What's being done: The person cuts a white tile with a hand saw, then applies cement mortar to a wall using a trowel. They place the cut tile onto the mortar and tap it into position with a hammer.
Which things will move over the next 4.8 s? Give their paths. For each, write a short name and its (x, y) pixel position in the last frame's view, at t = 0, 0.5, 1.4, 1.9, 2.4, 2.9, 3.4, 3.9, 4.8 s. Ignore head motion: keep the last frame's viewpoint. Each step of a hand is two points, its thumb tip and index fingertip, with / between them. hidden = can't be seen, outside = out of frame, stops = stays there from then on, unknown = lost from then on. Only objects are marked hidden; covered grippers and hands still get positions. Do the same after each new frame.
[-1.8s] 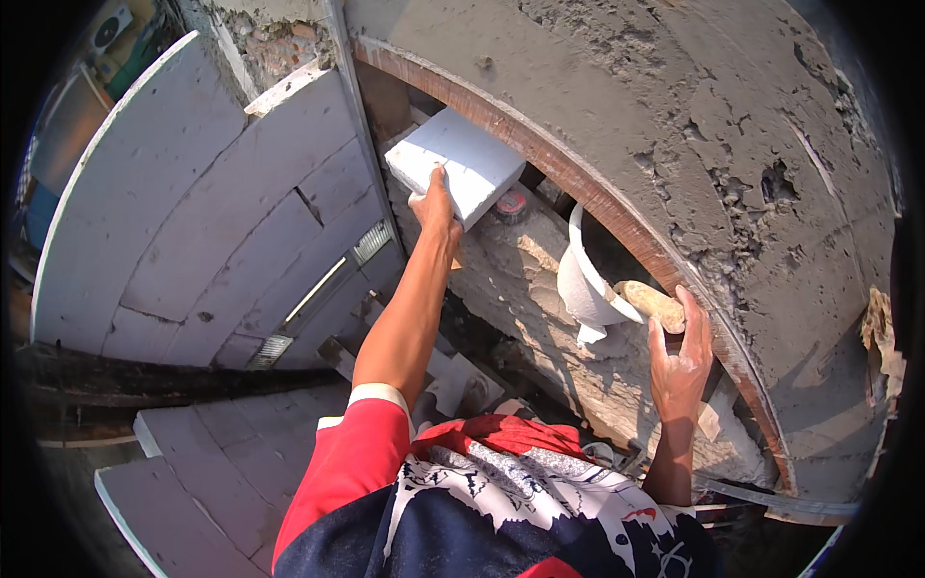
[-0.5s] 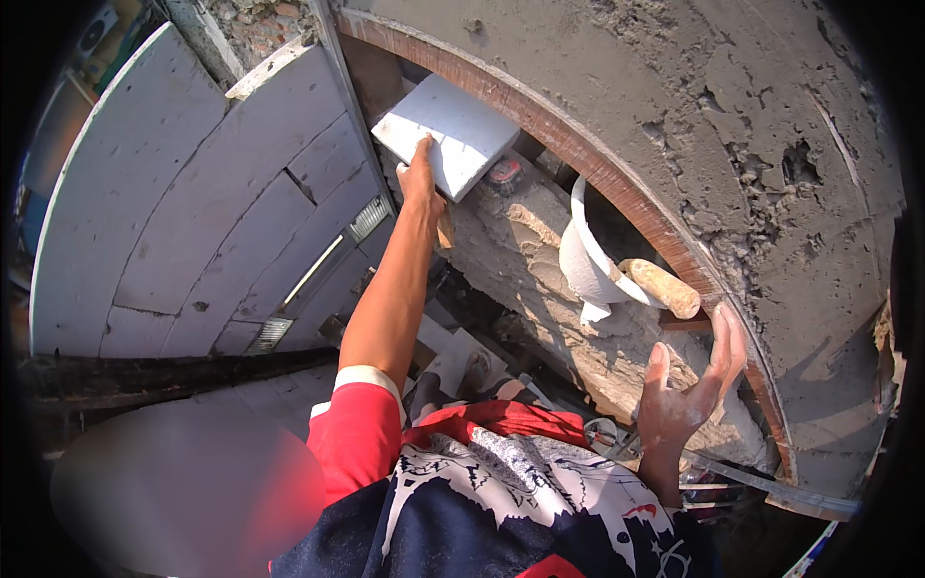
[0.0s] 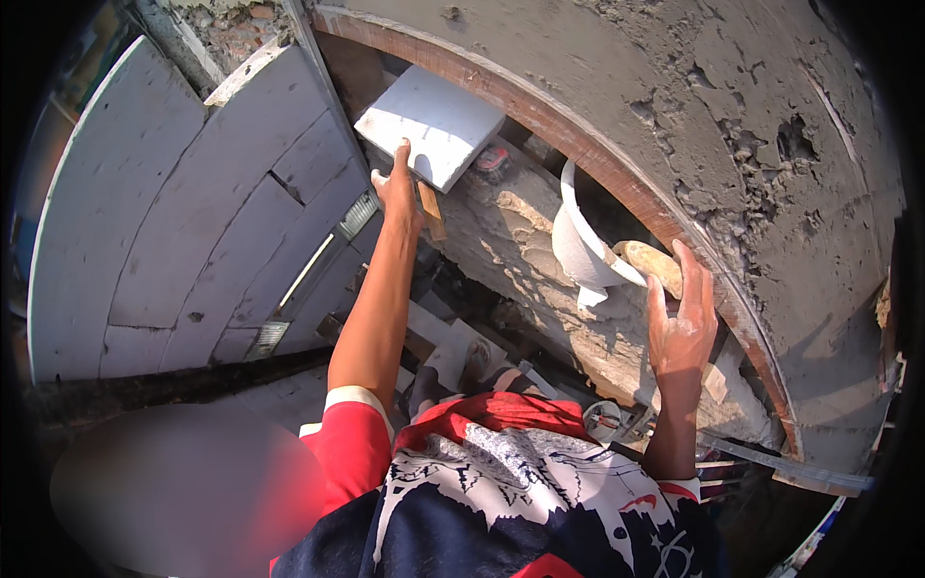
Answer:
white mortar bucket: (591, 240) (595, 242) (454, 330) (359, 332) (325, 362) (325, 385) (320, 371) (304, 346) (317, 361)
wooden-handled trowel: (646, 263) (641, 281) (501, 350) (424, 322) (325, 89) (299, 52) (315, 38) (369, 315) (322, 115)
left hand: (410, 146)/(374, 174) (591, 223)/(575, 186) (422, 362)/(400, 314) (346, 371)/(307, 336) (322, 402)/(288, 372) (325, 425)/(294, 398) (313, 408)/(284, 377) (305, 369)/(276, 333) (300, 402)/(278, 375)
right hand: (655, 283)/(679, 244) (649, 309)/(666, 285) (539, 367)/(528, 339) (467, 346)/(438, 317) (333, 144)/(338, 103) (295, 78)/(304, 47) (320, 80)/(327, 37) (408, 340)/(395, 307) (330, 165)/(335, 118)

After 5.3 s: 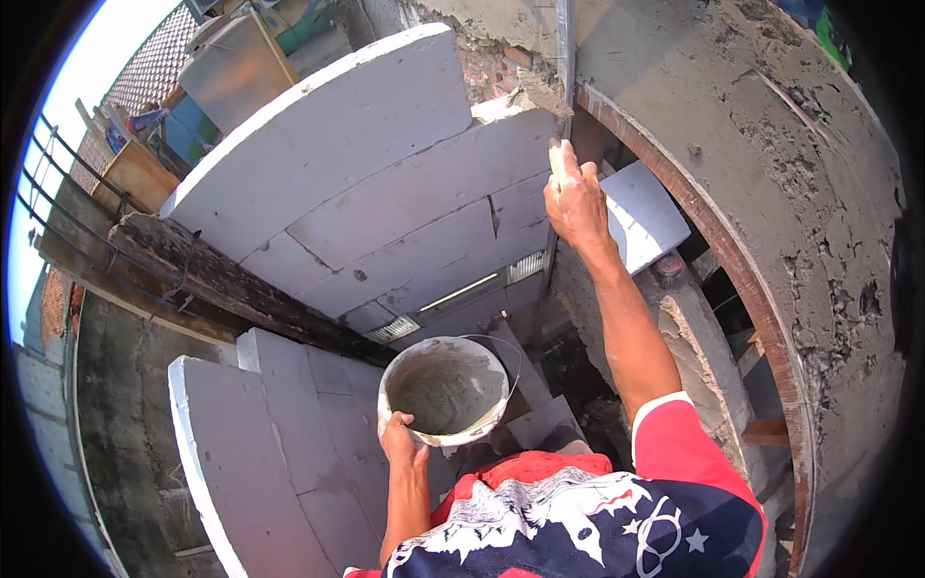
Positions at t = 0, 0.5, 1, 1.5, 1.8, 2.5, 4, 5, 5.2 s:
white mortar bucket: (444, 390) (458, 378) (455, 348) (447, 329) (418, 357) (420, 391) (460, 371) (450, 374) (460, 353)
wooden-handled trowel: (559, 130) (558, 187) (510, 351) (486, 379) (521, 205) (485, 124) (483, 423) (536, 283) (538, 359)
left hand: (410, 418)/(399, 393) (421, 405)/(410, 375) (436, 371)/(426, 325) (398, 359)/(388, 322) (376, 396)/(363, 362) (379, 424)/(372, 400) (445, 400)/(441, 355) (419, 401)/(404, 372) (435, 373)/(424, 341)
right hand: (554, 183)/(567, 146) (569, 249)/(568, 208) (527, 383)/(522, 352) (531, 389)/(501, 386) (537, 254)/(517, 232) (486, 151)/(488, 134) (504, 429)/(481, 416) (548, 343)/(548, 299) (568, 395)/(557, 358)

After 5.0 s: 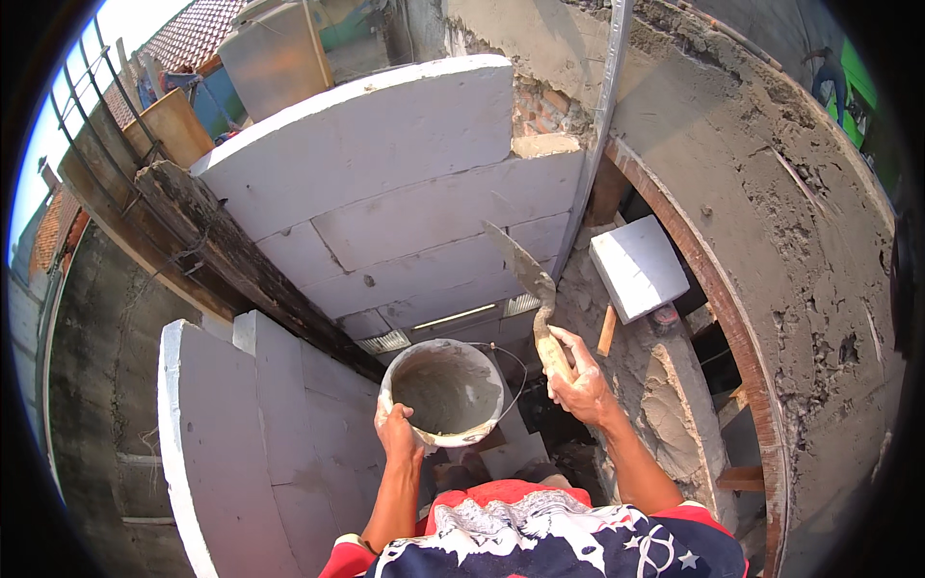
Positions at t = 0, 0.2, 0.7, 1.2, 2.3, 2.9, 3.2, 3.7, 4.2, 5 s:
white mortar bucket: (442, 392) (451, 371) (454, 359) (442, 342) (414, 397) (421, 378) (414, 364) (428, 345) (423, 380) (427, 377)
wooden-handled trowel: (543, 314) (538, 387) (539, 365) (526, 378) (599, 153) (602, 220) (547, 409) (526, 385) (619, 180) (595, 260)
left hand: (408, 413)/(397, 383) (430, 388)/(422, 356) (454, 370)/(451, 335) (432, 357)/(429, 322) (404, 422)/(400, 409) (418, 403)/(411, 372) (441, 385)/(432, 352) (435, 373)/(432, 341) (421, 409)/(415, 379) (420, 404)/(413, 375)
right hand: (547, 371)/(551, 331) (557, 423)/(551, 387) (543, 387)/(529, 360) (522, 404)/(516, 392) (575, 167)/(576, 173) (575, 244)/(578, 241) (544, 428)/(541, 404) (516, 403)/(518, 385) (591, 192)/(594, 193) (564, 286)/(571, 274)

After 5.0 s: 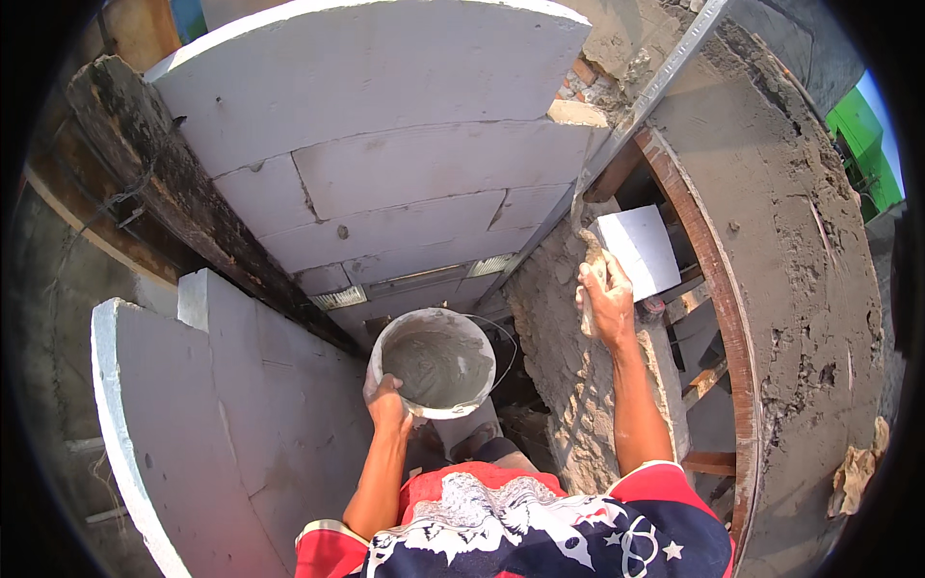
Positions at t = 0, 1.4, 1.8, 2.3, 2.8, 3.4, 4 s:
white mortar bucket: (432, 363) (449, 330) (458, 338) stops
wooden-handled trowel: (584, 236) (469, 356) stops
red and black tape measure: (652, 306) (652, 306) (652, 306) (652, 306) (652, 306) (665, 345) (664, 342)
left hand: (397, 381)/(387, 346) (429, 361)/(426, 350) (421, 357)/(410, 353) (522, 302)/(518, 292) (607, 247)/(578, 253) (612, 244)/(600, 251) (598, 227)/(595, 232)
right hand: (580, 268)/(584, 254) (519, 448)/(525, 438) (509, 442)/(518, 434) (616, 338)/(614, 331) (655, 299)/(675, 296) (642, 345)/(668, 338) (643, 342)/(674, 329)

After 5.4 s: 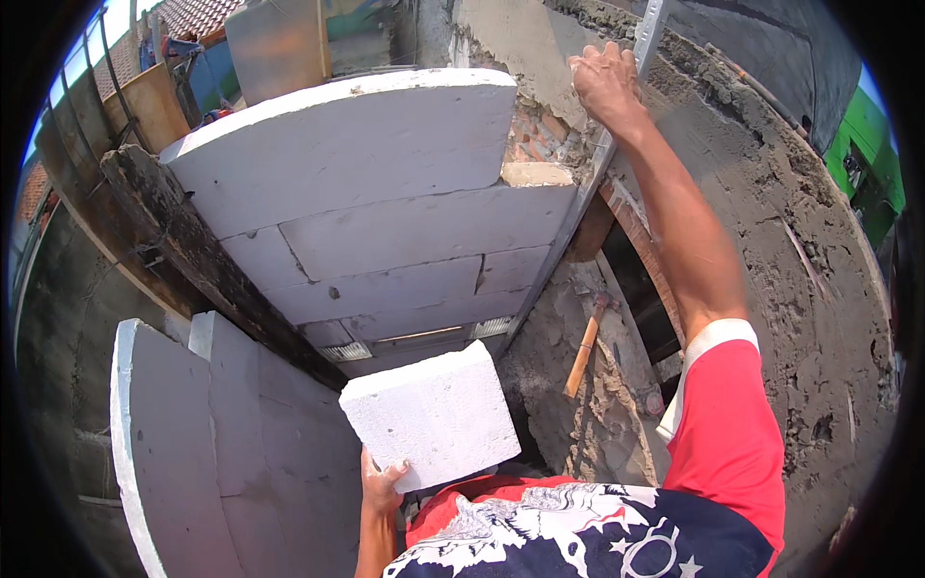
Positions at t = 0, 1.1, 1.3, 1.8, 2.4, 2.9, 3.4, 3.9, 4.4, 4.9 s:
white cut block tile: (431, 418) (390, 444) (399, 447) (389, 435) (343, 322) (532, 140) outside (547, 34) (545, 60) (546, 71)
left hand: (405, 468)/(384, 425) (380, 495)/(360, 461) (385, 495)/(367, 462) (381, 495)/(358, 461) (299, 403)/(269, 339) (440, 178)/(369, 94) outside (537, 16)/outside (539, 40)/(526, 18) (547, 48)/(533, 27)
right hand: (581, 71)/(582, 67) (602, 89)/(609, 84) (605, 91)/(611, 85) (547, 43)/(561, 39) (495, 332)/(460, 276) (577, 221)/(526, 186) (577, 281)/(560, 268) (593, 339)/(583, 334) (582, 341)/(572, 337) (571, 345)/(562, 341)

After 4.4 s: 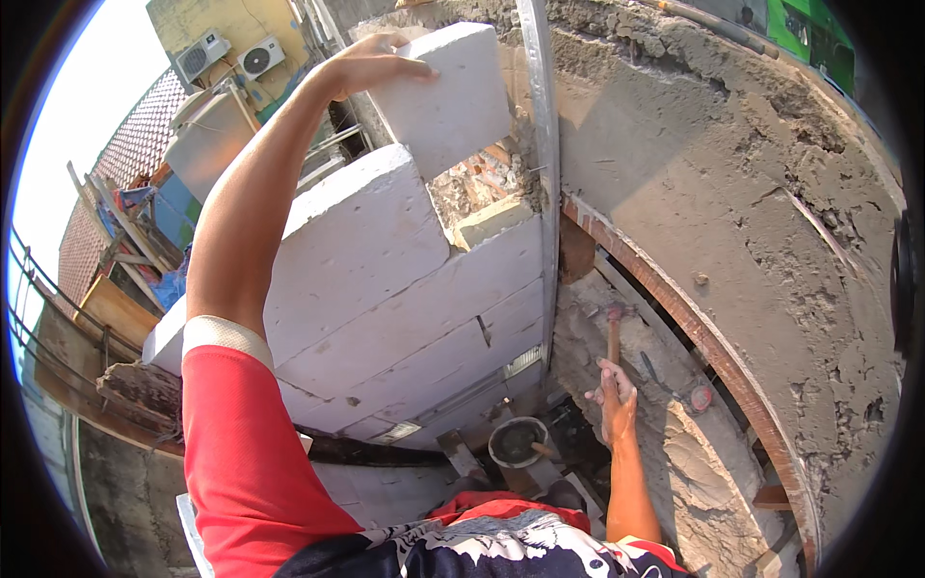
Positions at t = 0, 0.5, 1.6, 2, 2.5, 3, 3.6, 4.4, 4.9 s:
white cut block tile: (445, 98) (452, 110) (481, 159) (480, 170) (484, 171) (482, 172) (480, 177) (493, 170) (487, 172)
left hand: (430, 77)/(411, 54) (443, 81)/(424, 60) (471, 132)/(447, 110) (471, 143)/(445, 119) (470, 151)/(448, 118) (470, 157)/(453, 116) (453, 158)/(442, 122) (459, 158)/(443, 129) (452, 158)/(436, 119)
right hand: (607, 368)/(598, 362) (598, 372)/(589, 367) (604, 384)/(595, 380) (606, 385)/(598, 381) (606, 384)/(599, 381) (599, 384)/(592, 379) (662, 370)/(668, 357) (621, 374)/(645, 356) (618, 374)/(634, 351)

